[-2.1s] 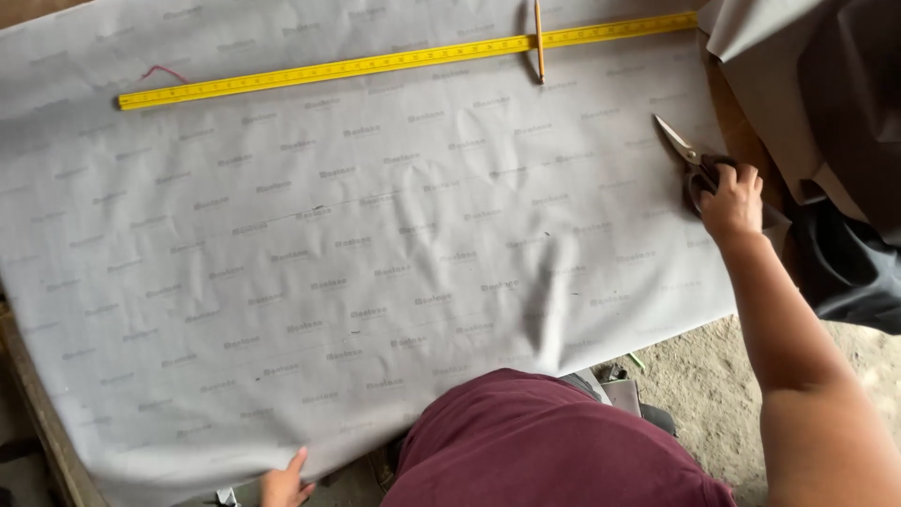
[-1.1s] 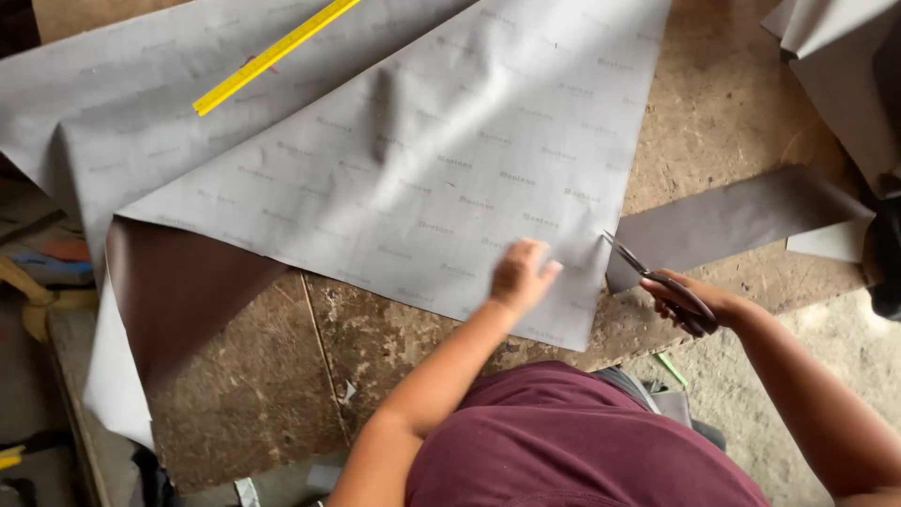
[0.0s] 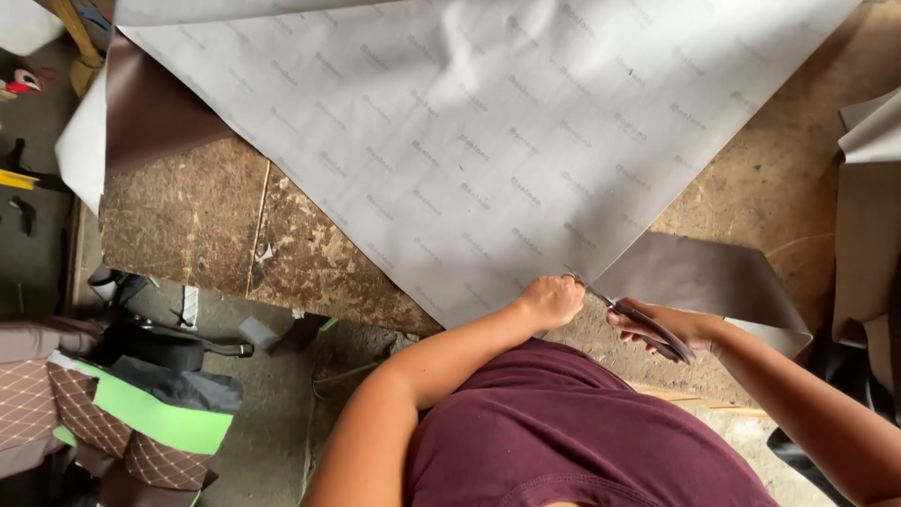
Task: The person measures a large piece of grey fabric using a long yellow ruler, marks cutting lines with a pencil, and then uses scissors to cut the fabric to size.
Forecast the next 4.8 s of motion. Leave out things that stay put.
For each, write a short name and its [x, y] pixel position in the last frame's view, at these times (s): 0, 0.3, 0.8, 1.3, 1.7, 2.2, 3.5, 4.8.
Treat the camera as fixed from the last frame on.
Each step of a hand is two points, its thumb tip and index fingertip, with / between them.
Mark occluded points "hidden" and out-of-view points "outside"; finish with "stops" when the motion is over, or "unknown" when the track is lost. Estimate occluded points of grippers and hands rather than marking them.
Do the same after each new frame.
scissors with dark handles: [631, 317] [623, 310] [589, 287] [562, 274] [546, 276] [543, 293] [489, 294] [340, 233]
large grey fabric sheet: [450, 127] [444, 133] [450, 145] [436, 169] [420, 174] [405, 188] [437, 174] [318, 114]
left hand: [577, 308]/[567, 306] [577, 305]/[569, 302] [604, 339]/[605, 327] [645, 403]/[644, 400] [696, 442]/[679, 436] [657, 406]/[658, 402] [526, 327]/[518, 354] [387, 311]/[393, 256]
right hand: [604, 318]/[608, 315] [601, 310]/[613, 327] [569, 288]/[574, 293] [543, 282]/[555, 286] [524, 285]/[543, 290] [522, 296]/[542, 309] [468, 307]/[487, 306] [326, 244]/[340, 247]

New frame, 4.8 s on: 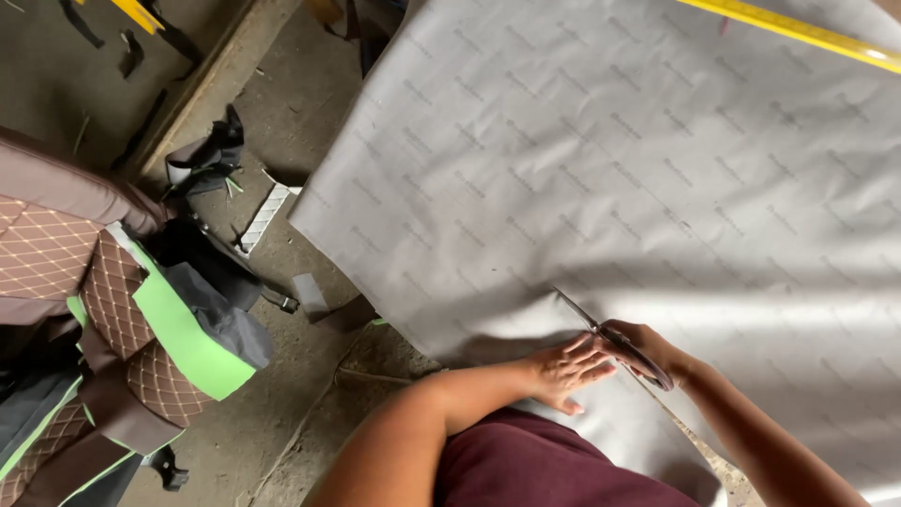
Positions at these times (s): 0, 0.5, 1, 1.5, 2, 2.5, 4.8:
scissors with dark handles: [612, 339] [538, 274] [463, 218] [462, 210] [472, 212] [488, 245] [783, 283]
large grey fabric sheet: [633, 204] [603, 186] [582, 169] [570, 158] [571, 155] [546, 144] [730, 114]
left hand: [582, 416]/[614, 366] [579, 417]/[614, 367] [577, 377]/[601, 346] [517, 301]/[520, 279] [493, 262]/[486, 256] [521, 298]/[508, 293] [773, 202]/[782, 199]
right hand: [596, 345]/[595, 347] [518, 278]/[530, 287] [444, 214]/[468, 234] [434, 200]/[456, 226] [452, 209]/[473, 232] [468, 246]/[478, 255] [592, 331]/[633, 275]

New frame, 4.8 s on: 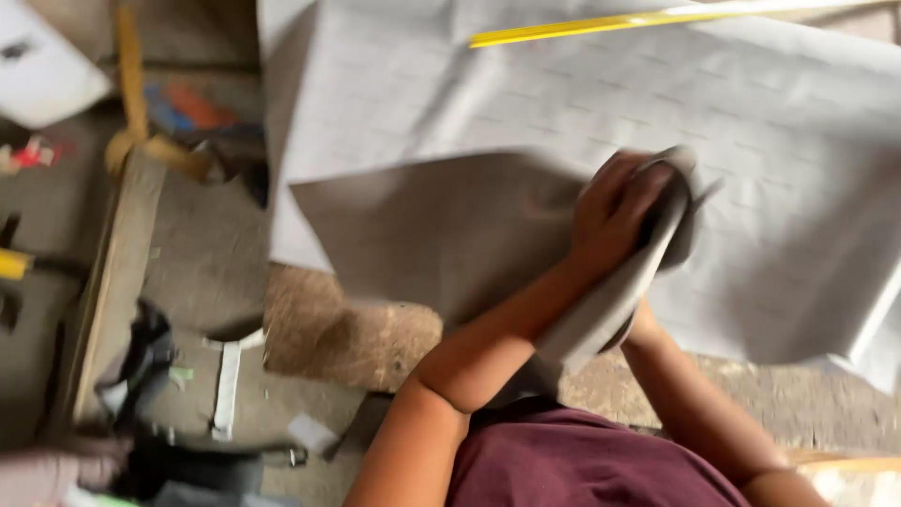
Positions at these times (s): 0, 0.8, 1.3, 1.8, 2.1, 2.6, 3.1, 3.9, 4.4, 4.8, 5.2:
scissors with dark handles: [690, 211] outside outside outside outside outside outside outside [849, 253] [786, 242] [792, 234]
large grey fabric sheet: [577, 127] [633, 170] [679, 155] [649, 155] [643, 159] [678, 170] [710, 193] [708, 205] [675, 213] [797, 196] [629, 185]
long grey and brown fabric strip: [521, 246] [803, 141] outside stops
left hand: [646, 174]/[649, 166] [759, 378]/[788, 335] [707, 260]/[696, 255] [856, 301]/[833, 266] [849, 283]/[811, 269] outside/[897, 327] outside outside outside outside [747, 264]/[747, 244]

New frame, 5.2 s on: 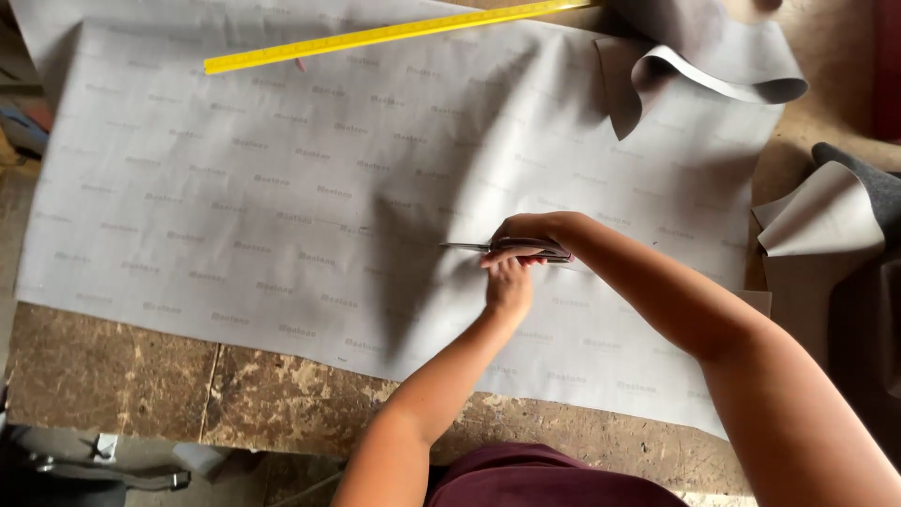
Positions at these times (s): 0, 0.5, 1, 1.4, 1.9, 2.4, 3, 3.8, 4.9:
scissors with dark handles: [510, 249] [501, 248] [435, 242] [361, 228] [261, 209] [241, 200] [201, 211] [149, 240] outside
large grey fabric sheet: [401, 197] [386, 192] [365, 203] [313, 184] [263, 165] [261, 164] [210, 170] [182, 186] [402, 136]
left hand: [525, 276]/[528, 255] [493, 287]/[492, 288] [486, 304]/[489, 305] [460, 320]/[471, 335] [417, 354]/[452, 327] [258, 336]/[262, 302] [252, 354]/[248, 334] [263, 400]/[268, 375] unknown
right hand: [489, 266]/[503, 266] [479, 262]/[493, 266] [412, 254]/[431, 259] [334, 240]/[361, 239] [239, 219]/[270, 215] [217, 209]/[249, 214] [183, 226]/[211, 223] [133, 252]/[161, 249] outside

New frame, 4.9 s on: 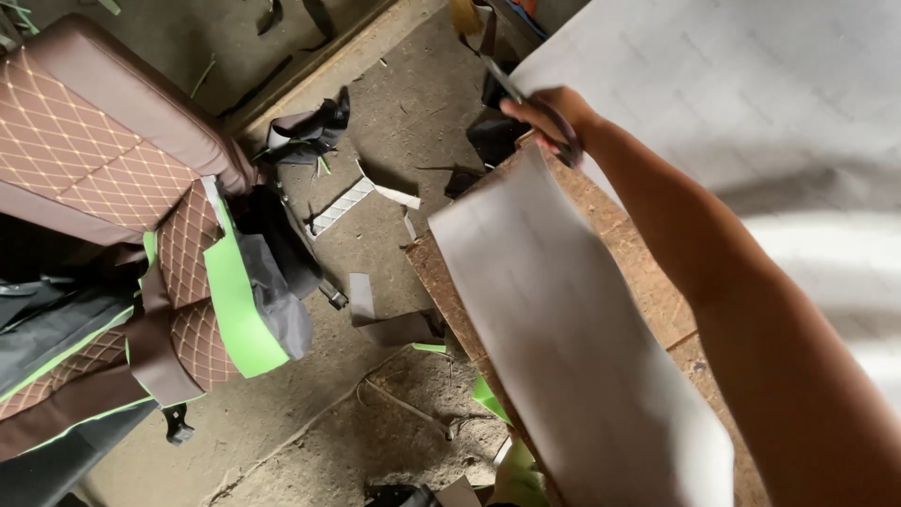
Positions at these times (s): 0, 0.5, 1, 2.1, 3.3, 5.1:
scissors with dark handles: [535, 113] outside outside outside outside outside
grey and brown rectangular fabric strip: hidden [804, 474] outside outside outside outside
right hand: [505, 107]/[525, 128] [895, 447]/[889, 415] outside outside outside outside

